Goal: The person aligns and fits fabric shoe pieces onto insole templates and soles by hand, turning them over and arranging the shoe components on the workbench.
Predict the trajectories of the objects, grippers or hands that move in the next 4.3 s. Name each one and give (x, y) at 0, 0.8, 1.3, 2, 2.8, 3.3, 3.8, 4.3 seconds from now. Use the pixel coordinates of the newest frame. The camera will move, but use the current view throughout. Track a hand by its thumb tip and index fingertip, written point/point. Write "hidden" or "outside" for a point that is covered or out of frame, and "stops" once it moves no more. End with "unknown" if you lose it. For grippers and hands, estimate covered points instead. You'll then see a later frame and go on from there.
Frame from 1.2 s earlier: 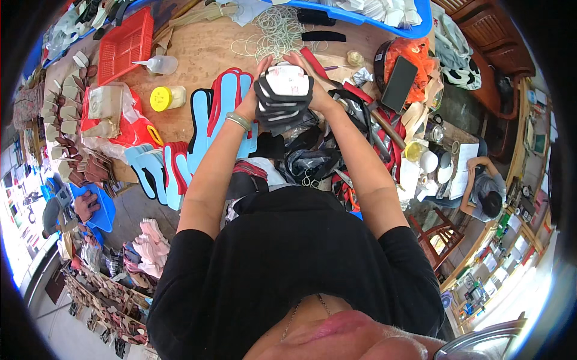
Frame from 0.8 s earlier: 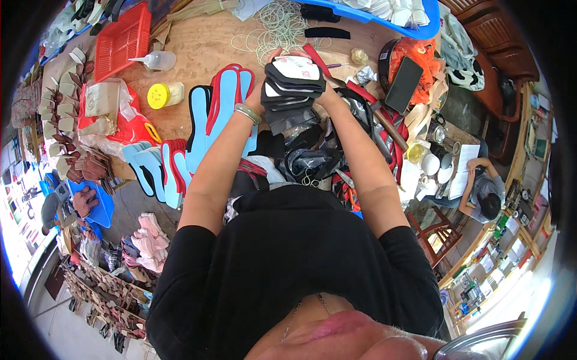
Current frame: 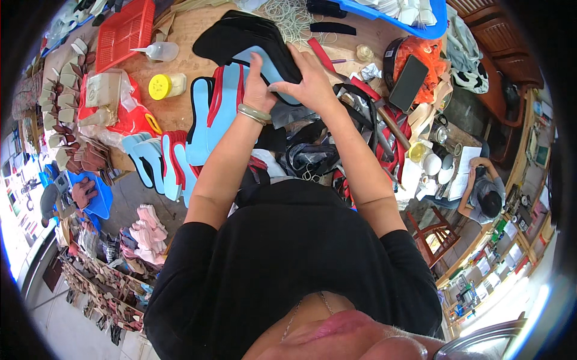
stack of black and light-blue insoles: (251, 49) (229, 70) (215, 112) (227, 129) (206, 187) (246, 239) (251, 232) (334, 242)
pale rubber band: hidden hidden hidden (307, 63) (274, 255) (268, 250) (306, 242) (324, 238)
left hand: (257, 55)/(274, 51) (216, 96)/(244, 52) (190, 112)/(240, 91) (224, 139)/(257, 120) (226, 205)/(219, 192) (227, 233)/(259, 209) (241, 241)/(265, 222) (302, 248)/(310, 226)
right hand: (275, 90)/(294, 48) (318, 64)/(291, 61) (300, 36)/(299, 36) (315, 63)/(312, 61) (283, 262)/(258, 245) (289, 248)/(292, 259) (253, 254)/(288, 224) (330, 243)/(327, 235)

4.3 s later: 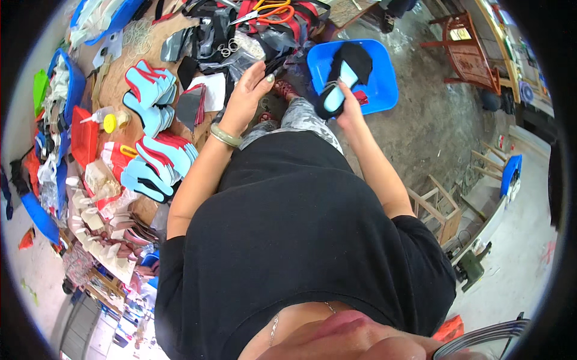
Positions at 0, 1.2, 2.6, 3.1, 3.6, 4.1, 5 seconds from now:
black fabric shoe piece: (188, 108) (191, 105) (156, 124) (145, 114) (148, 105) (184, 64) (184, 67)
red-edged insole with blue top and white underside: (142, 85) (142, 85) (160, 85) (153, 67) (181, 40) (200, 1) (204, 11)
left hand: (270, 79)/(262, 64) (197, 116)/(191, 129) (164, 133)/(162, 124) (148, 126)/(152, 114) (159, 114)/(160, 104) (180, 66)/(191, 68) (197, 112)/(185, 114)
right hand: (340, 81)/(332, 82) (280, 74)/(274, 68) (155, 74)/(142, 85) (163, 57)/(154, 58) (188, 42)/(178, 42) (211, 9)/(202, 5) (216, 21)/(207, 17)

